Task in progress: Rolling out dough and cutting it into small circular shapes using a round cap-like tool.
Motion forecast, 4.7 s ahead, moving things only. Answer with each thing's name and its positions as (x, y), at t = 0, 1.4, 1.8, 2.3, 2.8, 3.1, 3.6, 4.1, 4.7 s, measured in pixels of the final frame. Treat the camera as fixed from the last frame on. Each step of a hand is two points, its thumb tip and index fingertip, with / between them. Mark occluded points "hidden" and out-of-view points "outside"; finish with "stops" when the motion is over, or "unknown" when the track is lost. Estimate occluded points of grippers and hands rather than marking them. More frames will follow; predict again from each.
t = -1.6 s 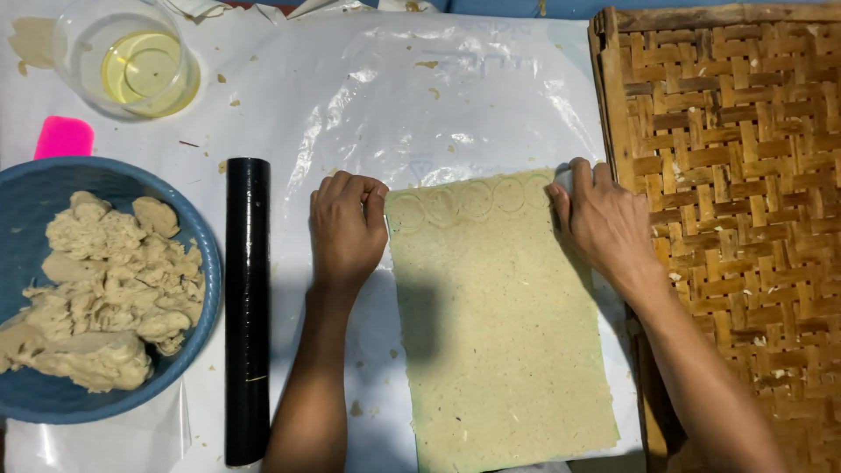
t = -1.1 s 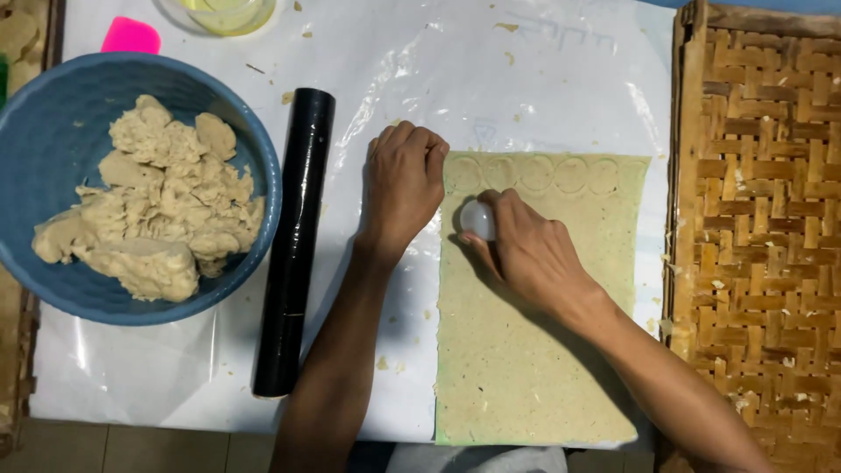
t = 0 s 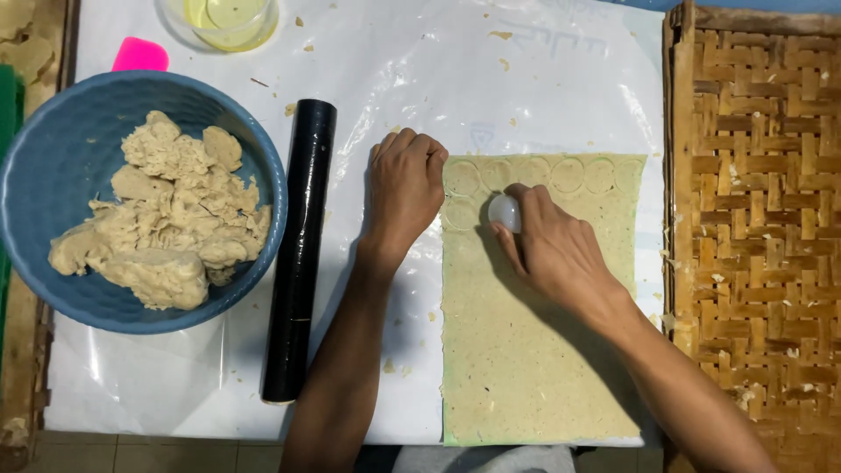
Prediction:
small white round cap cutter: (505, 213) (538, 214) (526, 206) (531, 213) (559, 216) (556, 215) (612, 220) (592, 214) (648, 225)
right hand: (501, 226)/(514, 194) (532, 226)/(545, 196) (515, 216)/(537, 194) (521, 219)/(529, 193) (549, 220)/(567, 200) (548, 220)/(565, 206) (605, 224)/(621, 200) (580, 210)/(602, 201) (638, 224)/(669, 207)

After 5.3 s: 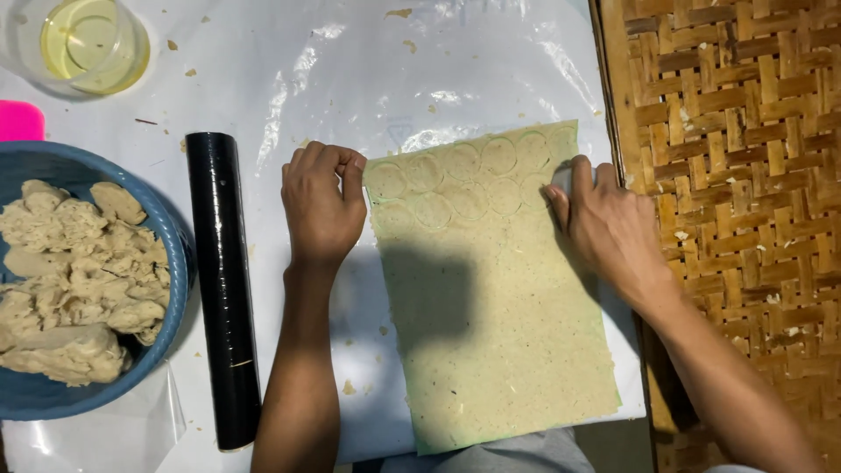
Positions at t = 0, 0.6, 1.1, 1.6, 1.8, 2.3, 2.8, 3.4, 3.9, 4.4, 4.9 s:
small white round cap cutter: (565, 181) (598, 174) (585, 153) (417, 217) (391, 224) (386, 227) (434, 213) (421, 214) (473, 200) (454, 198) (464, 201)
rolled dough sheet on green mat: (493, 285) (493, 285) (492, 279) (483, 250) stops
left hand: (357, 164)/(361, 172) (353, 167)/(362, 172) (352, 193)/(359, 174) (333, 165)/(341, 142) (334, 171)/(343, 148) stops
right hand: (550, 185)/(575, 175) (593, 163)/(596, 148) (600, 128)/(573, 140) (407, 237)/(425, 191) (379, 243)/(399, 199) (379, 241)/(399, 204) (430, 228)/(442, 192) (410, 226)/(431, 196) (467, 213)/(481, 181) (437, 202)/(467, 182) (452, 210)/(468, 183)

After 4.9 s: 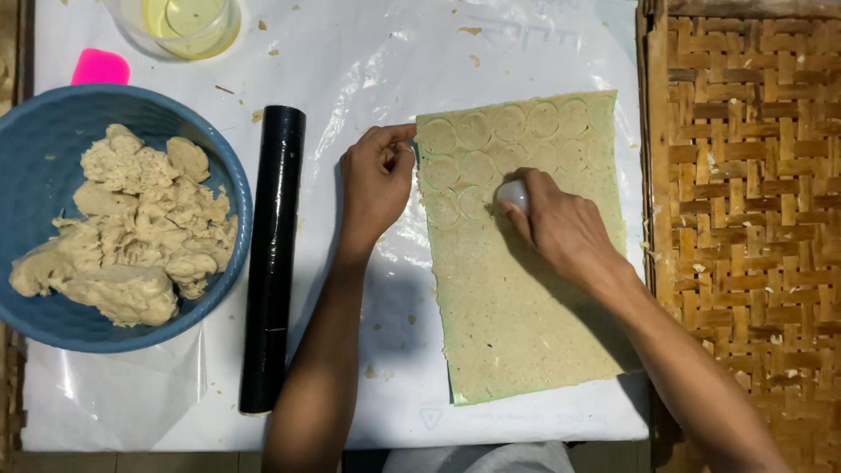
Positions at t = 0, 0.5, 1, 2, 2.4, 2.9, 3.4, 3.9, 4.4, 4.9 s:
small white round cap cutter: (513, 197) (541, 194) (539, 190) (572, 191) (620, 182) (607, 192) (619, 181) (623, 118) (456, 224) (438, 221)
rolled dough sheet on green mat: (526, 244) (526, 244) (526, 244) (526, 244) (526, 244) (526, 244) (526, 244) (527, 223) stops
right hand: (502, 203)/(516, 181) (532, 205)/(547, 176) (524, 198)/(546, 177) (562, 195)/(580, 182) (616, 184)/(629, 165) (594, 197)/(619, 181) (616, 180)/(625, 170) (638, 88)/(613, 104) (441, 240)/(462, 204) (429, 235)/(454, 203)

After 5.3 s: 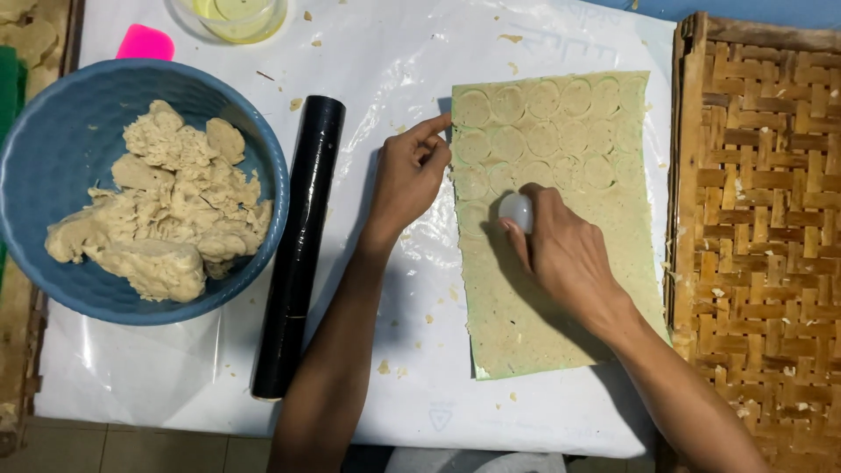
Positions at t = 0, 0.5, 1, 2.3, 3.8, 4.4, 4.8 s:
small white round cap cutter: (515, 213) (504, 210) (499, 211) (532, 202) (615, 201) (594, 200) (639, 196)
right hand: (508, 221)/(527, 195) (489, 216)/(517, 196) (490, 219)/(509, 194) (519, 213)/(533, 191) (608, 211)/(622, 186) (586, 203)/(601, 193) (632, 203)/(647, 185)

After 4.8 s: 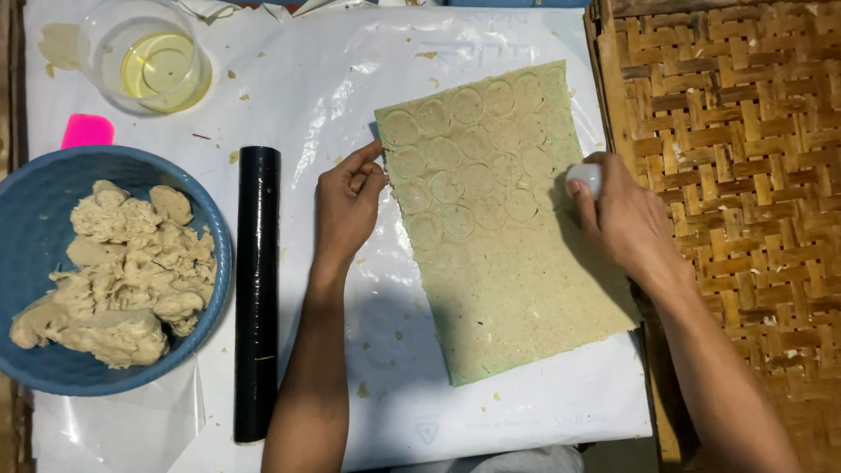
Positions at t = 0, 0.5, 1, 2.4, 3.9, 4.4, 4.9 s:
small white round cap cutter: (585, 181) (582, 185) (579, 185) (450, 254) (508, 248) (490, 243) (511, 237)
right hand: (578, 189)/(592, 169) (570, 193)/(595, 178) (571, 181)/(593, 179) (442, 263)/(460, 232) (500, 259)/(512, 229) (477, 252)/(499, 231) (503, 244)/(517, 224)

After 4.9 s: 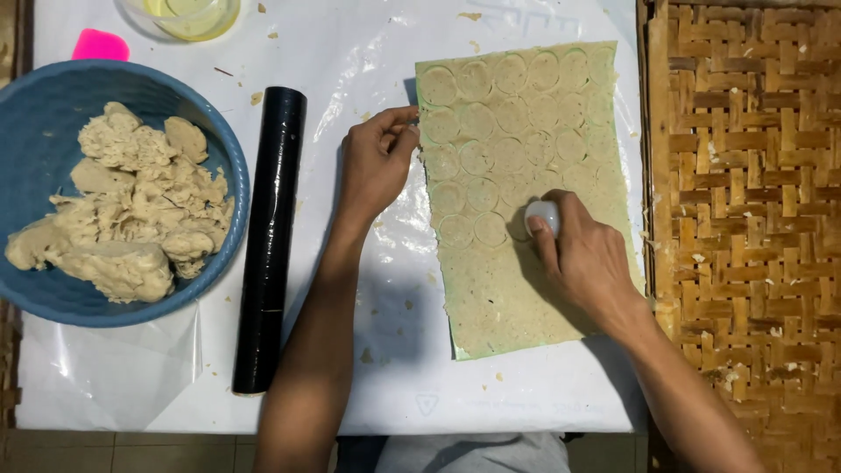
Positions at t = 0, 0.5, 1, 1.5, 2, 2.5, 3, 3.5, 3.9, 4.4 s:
small white round cap cutter: (541, 218) (555, 228) (557, 226) (550, 229) (551, 233) (563, 230) (560, 238) (566, 222) (543, 186) (543, 187)
rolled dough sheet on green mat: (527, 198) (527, 198) (527, 198) (527, 198) (527, 198) (527, 198) (527, 198) (522, 171) (521, 164) (521, 165)
left hand: (410, 135)/(418, 117) (397, 125)/(399, 129) (402, 154)/(401, 146) (404, 172)/(402, 174) (414, 213)/(410, 221) (100, 244)/(91, 182) (386, 99)/(377, 94) (417, 55)/(418, 59) (411, 62)/(416, 59) (417, 68)/(419, 65)
right hand: (533, 223)/(547, 205) (548, 233)/(563, 212) (552, 231)/(562, 207) (545, 235)/(556, 211) (543, 235)/(560, 213) (555, 232)/(574, 212) (555, 247)/(564, 223) (558, 227)/(580, 203) (531, 193)/(555, 168) (532, 192)/(550, 192)

